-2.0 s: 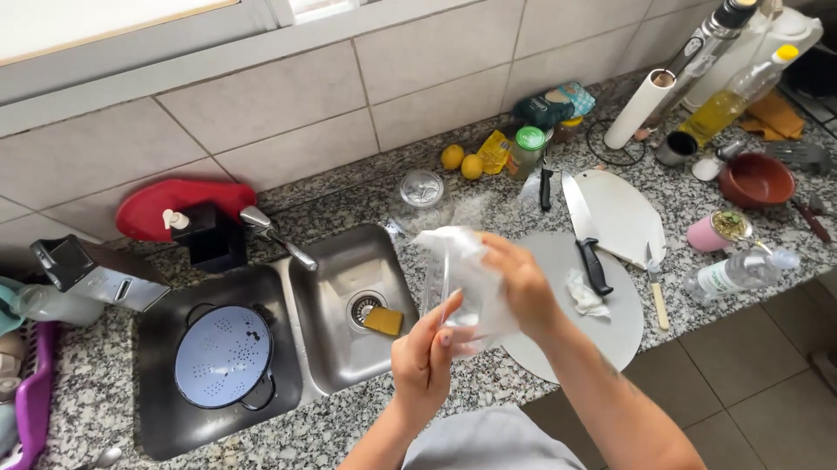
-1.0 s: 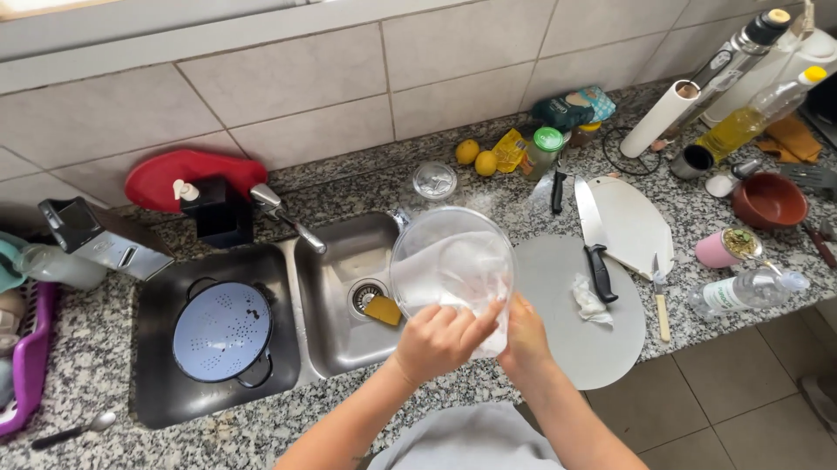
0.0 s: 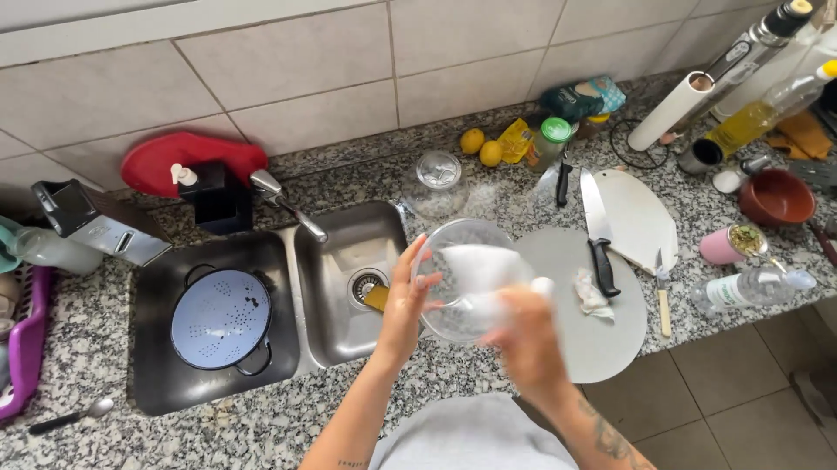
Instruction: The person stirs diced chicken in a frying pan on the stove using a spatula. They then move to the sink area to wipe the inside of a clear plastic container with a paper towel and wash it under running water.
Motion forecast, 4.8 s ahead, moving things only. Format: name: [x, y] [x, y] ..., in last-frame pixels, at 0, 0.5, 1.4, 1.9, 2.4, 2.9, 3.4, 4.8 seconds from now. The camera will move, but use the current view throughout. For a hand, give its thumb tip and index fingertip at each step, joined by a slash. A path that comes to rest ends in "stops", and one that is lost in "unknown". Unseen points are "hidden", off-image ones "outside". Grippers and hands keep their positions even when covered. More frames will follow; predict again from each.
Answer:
clear round plastic bowl: [466, 279] [488, 318] [487, 295] [482, 292] [467, 253] [441, 256] [442, 255] [466, 342]
white paper towel sheet: [489, 277] [542, 253] [503, 229] [494, 236] [477, 258] [537, 248] [521, 282] [506, 339]
left hand: [422, 276]/[423, 237] [434, 285]/[438, 300] [440, 298]/[455, 311] [427, 287]/[445, 308] [398, 263]/[417, 287] [368, 246]/[396, 263] [399, 270]/[415, 278] [454, 279]/[451, 306]
right hand: [488, 332]/[499, 298] [614, 256]/[587, 244] [515, 273]/[497, 249] [522, 266]/[497, 268] [467, 320]/[459, 287] [527, 288]/[532, 270] [532, 306]/[517, 309] [504, 306]/[522, 314]

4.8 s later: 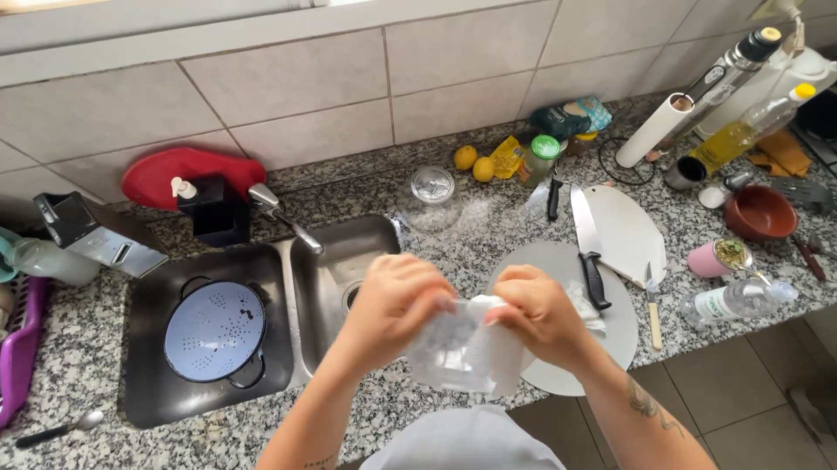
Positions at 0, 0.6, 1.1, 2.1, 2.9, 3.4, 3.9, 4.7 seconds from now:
clear round plastic bowl: [458, 347] [468, 333] [471, 317] [468, 240] [471, 283] [479, 272] [457, 307] [560, 314]
white paper towel sheet: [497, 345] [521, 334] [536, 330] [477, 279] [486, 229] [472, 285] [493, 339] [606, 384]
left hand: [446, 285]/[443, 312] [402, 264]/[413, 302] [398, 248]/[409, 292] [418, 252]/[423, 283] [413, 274]/[434, 310] [495, 350]/[469, 342] [491, 368]/[467, 366] [414, 183]/[398, 187]
right hand: [494, 312]/[513, 322] [533, 286]/[524, 312] [546, 274]/[531, 307] [444, 330]/[454, 289] [504, 243]/[485, 233] [520, 267]/[467, 269] [517, 317]/[500, 319] [627, 343]/[629, 361]

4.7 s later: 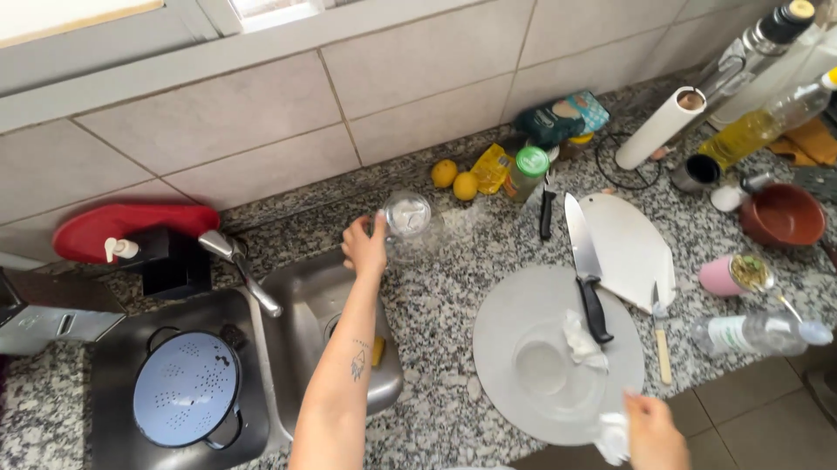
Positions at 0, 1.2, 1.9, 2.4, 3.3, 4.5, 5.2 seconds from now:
clear round plastic bowl: [408, 225] [328, 380] [355, 354] [340, 425] outside [336, 418] [327, 415]
white paper towel sheet: [612, 437] [321, 304] [316, 333] [322, 357] [412, 413] [374, 353] [378, 362]
left hand: [384, 221]/[369, 222] [315, 400]/[344, 409] [293, 423]/[326, 427] [322, 423]/[312, 446] [242, 434]/[287, 460] [319, 452]/[334, 451] outside
right hand: [634, 393]/[636, 407] [334, 323]/[321, 297] [354, 308]/[334, 312] [366, 392]/[377, 351] [392, 369]/[420, 399] [373, 374]/[357, 326] [373, 374]/[358, 324]

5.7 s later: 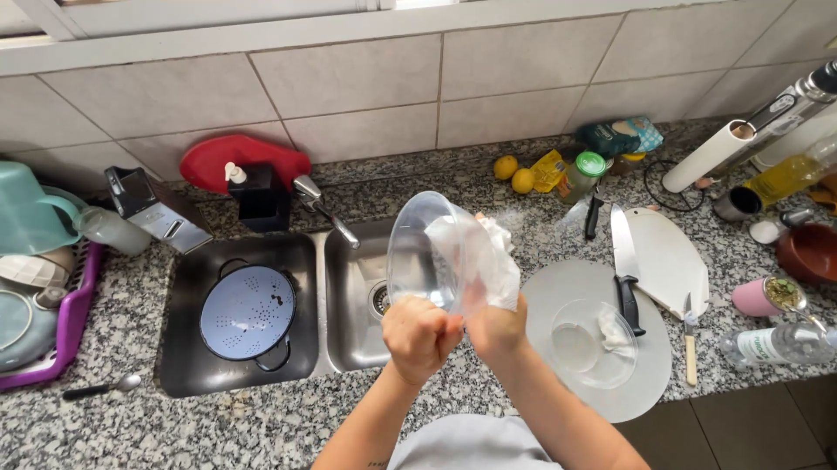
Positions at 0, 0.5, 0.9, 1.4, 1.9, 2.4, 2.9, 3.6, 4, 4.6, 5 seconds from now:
clear round plastic bowl: [439, 257] [431, 258] [450, 303] [459, 304] [427, 281] [472, 297] [450, 314] [457, 302] [446, 267] [435, 283] [464, 304]
white paper towel sheet: [481, 257] [505, 265] [496, 269] [460, 302] [528, 274] [519, 283] [484, 259] [447, 289] [439, 311] [523, 251] [483, 248]
left hand: [458, 317]/[443, 326] [459, 319]/[439, 328] [447, 377]/[435, 373] [484, 394]/[450, 383] [470, 353]/[439, 354] [466, 360]/[432, 339] [415, 276]/[432, 310] [415, 262]/[416, 290] [374, 245]/[393, 271] [375, 268]/[391, 295] [402, 324]/[413, 335]
right hand: [494, 260]/[475, 233] [511, 288]/[506, 252] [472, 254]/[435, 241] [457, 282]/[430, 293] [530, 275]/[510, 263] [543, 255]/[524, 262] [460, 299]/[449, 283] [435, 366]/[423, 349] [422, 366]/[408, 361] [536, 270]/[534, 248] [492, 259]/[479, 247]

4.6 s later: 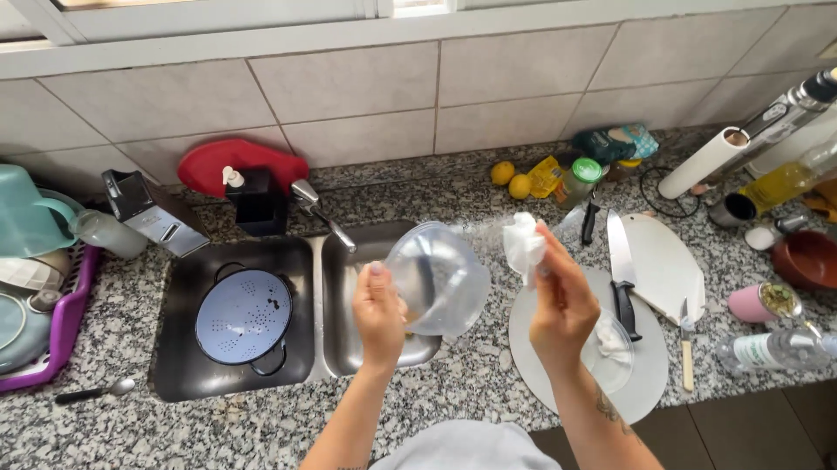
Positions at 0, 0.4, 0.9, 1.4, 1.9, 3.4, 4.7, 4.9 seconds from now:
clear round plastic bowl: [602, 349] [602, 349] [602, 349] [602, 349] [602, 349] [602, 349] [673, 331] [731, 454]
clear round plastic bowl: [435, 279] [463, 300] [469, 339] [466, 336] [464, 333] [446, 263] [392, 340] [460, 333]
white paper towel sheet: [523, 247] [482, 244] hidden hidden hidden [499, 221] [462, 379] [462, 379]
left hand: [376, 264]/[391, 291] [402, 319]/[414, 330] [441, 308]/[434, 327] [459, 296]/[444, 310] [458, 286]/[445, 303] [373, 270]/[400, 311] [376, 291]/[376, 319] [450, 283]/[446, 303]
right hand: [535, 266]/[534, 244] [491, 255]/[479, 244] [475, 300]/[467, 297] [481, 295]/[490, 304] [489, 287]/[492, 297] [508, 237]/[504, 229] [678, 381]/[671, 375] outside

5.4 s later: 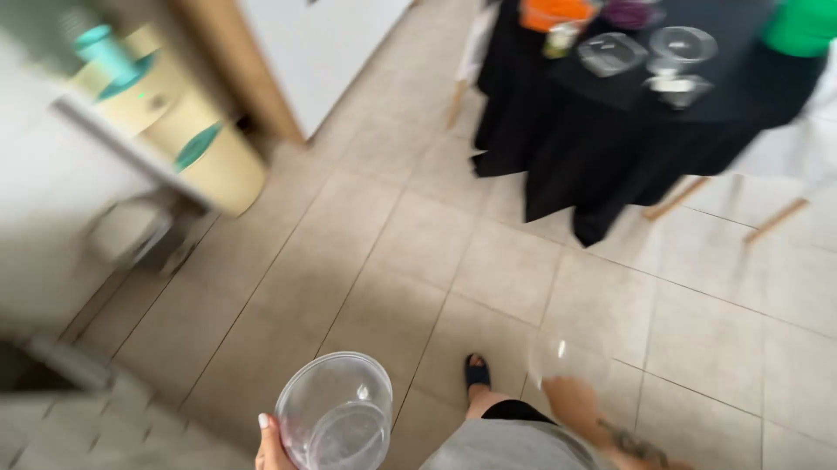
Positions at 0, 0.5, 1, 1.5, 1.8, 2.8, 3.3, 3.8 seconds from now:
clear round plastic bowl: [568, 362] [639, 274] [771, 73] outside outside outside outside outside
clear round plastic bowl: [335, 413] [503, 199] [603, 33] outside outside [703, 9] [704, 9] [699, 18]
clear round plastic container: [681, 50] [681, 50] [681, 50] [681, 50] [681, 50] outside outside outside
left hand: [268, 418]/[290, 426] [480, 163]/[490, 176] [588, 25]/[593, 24] outside outside [703, 10]/[711, 6] [694, 26]/[688, 28] [693, 8]/[689, 10]
right hand: [548, 390]/[550, 397] [651, 277]/[643, 284] [760, 110]/[760, 107] outside outside outside outside outside

